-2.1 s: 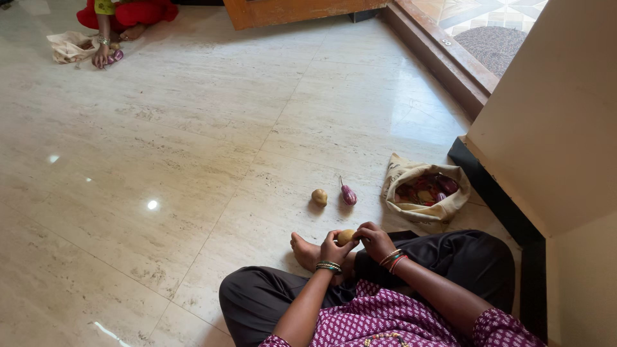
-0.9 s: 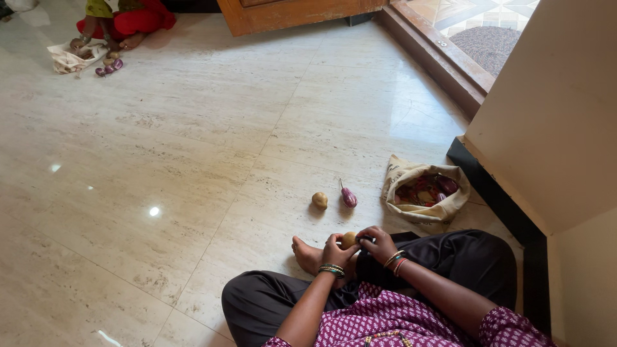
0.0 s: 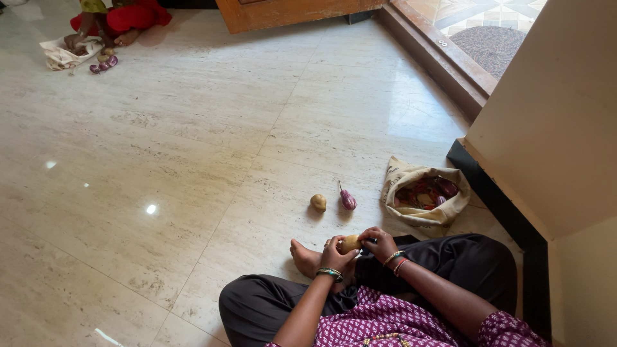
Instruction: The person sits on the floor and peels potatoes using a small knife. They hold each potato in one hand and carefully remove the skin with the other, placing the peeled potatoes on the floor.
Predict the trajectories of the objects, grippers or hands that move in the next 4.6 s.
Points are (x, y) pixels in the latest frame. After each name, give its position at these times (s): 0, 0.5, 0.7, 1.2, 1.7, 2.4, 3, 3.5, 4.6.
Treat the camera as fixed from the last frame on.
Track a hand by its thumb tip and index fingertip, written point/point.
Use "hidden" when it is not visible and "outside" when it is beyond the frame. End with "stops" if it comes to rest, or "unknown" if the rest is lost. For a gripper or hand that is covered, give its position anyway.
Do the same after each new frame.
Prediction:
left hand: (358, 252)/(344, 239) (356, 249)/(346, 240) (359, 254)/(348, 241) (355, 248)/(343, 236) (357, 253)/(349, 239) (354, 251)/(340, 234) (358, 257)/(348, 241) (345, 243)/(344, 233) (345, 240)/(347, 227)

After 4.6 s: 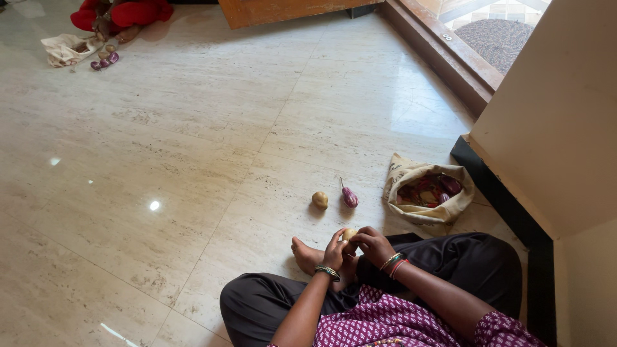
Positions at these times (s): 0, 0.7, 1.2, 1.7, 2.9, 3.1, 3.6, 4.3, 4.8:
yellow-brown potato: (349, 236) (345, 238) (351, 243) (351, 242) (348, 244) (349, 246) (355, 250) (350, 245) (352, 246)
left hand: (347, 238)/(349, 224) (343, 233)/(342, 224) (347, 235)/(351, 228) (357, 251)/(347, 228) (360, 252)/(344, 233) (360, 255)/(346, 234) (365, 263)/(351, 238) (359, 255)/(347, 231) (357, 258)/(349, 231)
right hand: (357, 243)/(353, 239) (354, 252)/(346, 248) (360, 237)/(356, 233) (358, 242)/(353, 237) (355, 257)/(351, 251) (356, 253)/(352, 248) (363, 242)/(357, 238) (356, 248)/(352, 244) (359, 243)/(355, 237)

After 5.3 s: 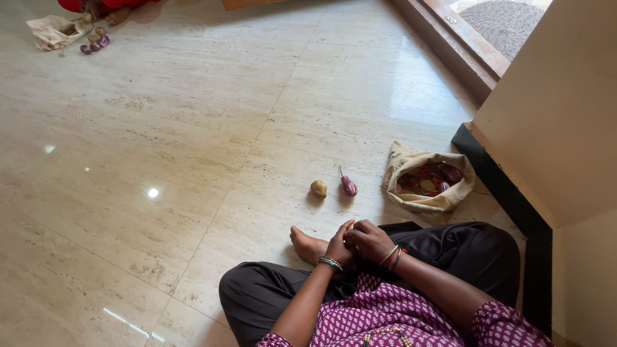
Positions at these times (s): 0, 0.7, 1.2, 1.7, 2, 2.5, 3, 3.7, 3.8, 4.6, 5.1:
left hand: (355, 244)/(352, 220) (352, 242)/(347, 218) (355, 243)/(348, 218) (359, 244)/(351, 220) (357, 234)/(345, 219) (353, 233)/(345, 216) (356, 242)/(351, 224) (356, 244)/(346, 217) (355, 242)/(343, 216) (356, 243)/(344, 219) (346, 234)/(334, 215)
right hand: (353, 242)/(346, 235) (359, 229)/(353, 223) (356, 235)/(348, 229) (362, 226)/(356, 220) (359, 230)/(353, 225) (357, 230)/(351, 227) (362, 226)/(356, 222) (358, 232)/(353, 227) (356, 237)/(350, 233) (360, 226)/(356, 220) (352, 237)/(346, 232)

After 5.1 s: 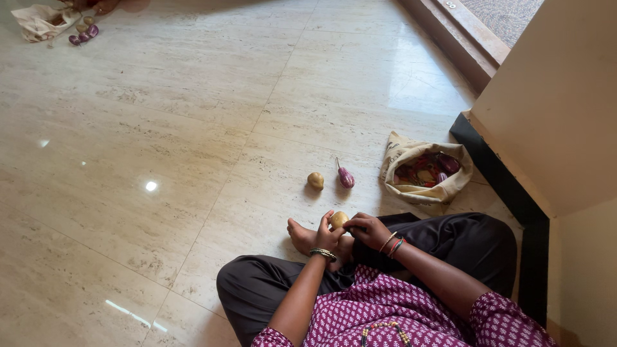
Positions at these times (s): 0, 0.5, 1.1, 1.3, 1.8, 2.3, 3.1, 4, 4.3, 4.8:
yellow-brown potato: (338, 221) (351, 225) (345, 224) (346, 225) (348, 225) (340, 224) (347, 226) stops
left hand: (345, 227)/(333, 208) (355, 238)/(346, 214) (350, 235)/(338, 210) (349, 238)/(341, 210) (351, 238)/(342, 214) (349, 233)/(331, 216) (354, 233)/(345, 216) (355, 237)/(340, 212) stops
right hand: (351, 231)/(345, 225) (359, 215)/(353, 211) (353, 233)/(346, 227) (354, 227)/(348, 220) (355, 220)/(354, 214) (352, 228)/(350, 222) stops

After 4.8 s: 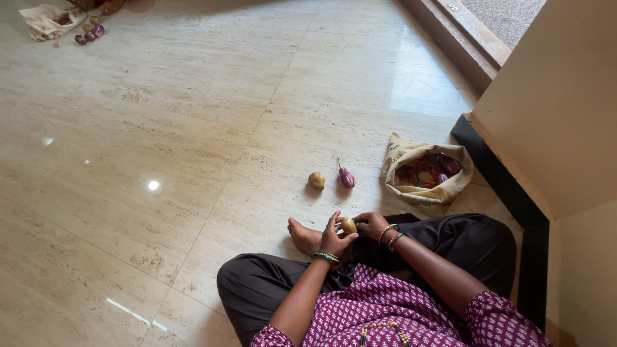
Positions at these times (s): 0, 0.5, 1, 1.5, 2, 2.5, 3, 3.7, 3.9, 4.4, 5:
left hand: (357, 236)/(339, 210) (353, 228)/(335, 212) (356, 227)/(334, 217) (353, 224)/(338, 216) (344, 231)/(341, 209) (350, 231)/(336, 207) (347, 225)/(339, 211) (353, 232)/(343, 215) (352, 231)/(342, 214) (350, 225)/(332, 214) (353, 229)/(341, 213)

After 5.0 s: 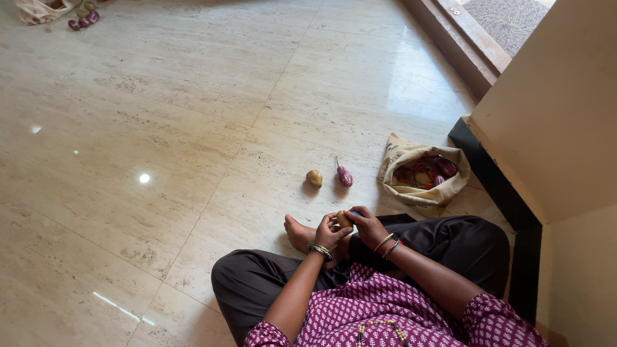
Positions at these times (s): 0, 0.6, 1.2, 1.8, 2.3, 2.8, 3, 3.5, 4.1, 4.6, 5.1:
left hand: (351, 228)/(339, 212) (351, 227)/(340, 210) (346, 220)/(344, 216) (344, 230)/(342, 211) (333, 216)/(334, 210) (334, 217)/(339, 208) (330, 215)/(339, 209) (338, 220)/(340, 210) (342, 224)/(339, 211) stops

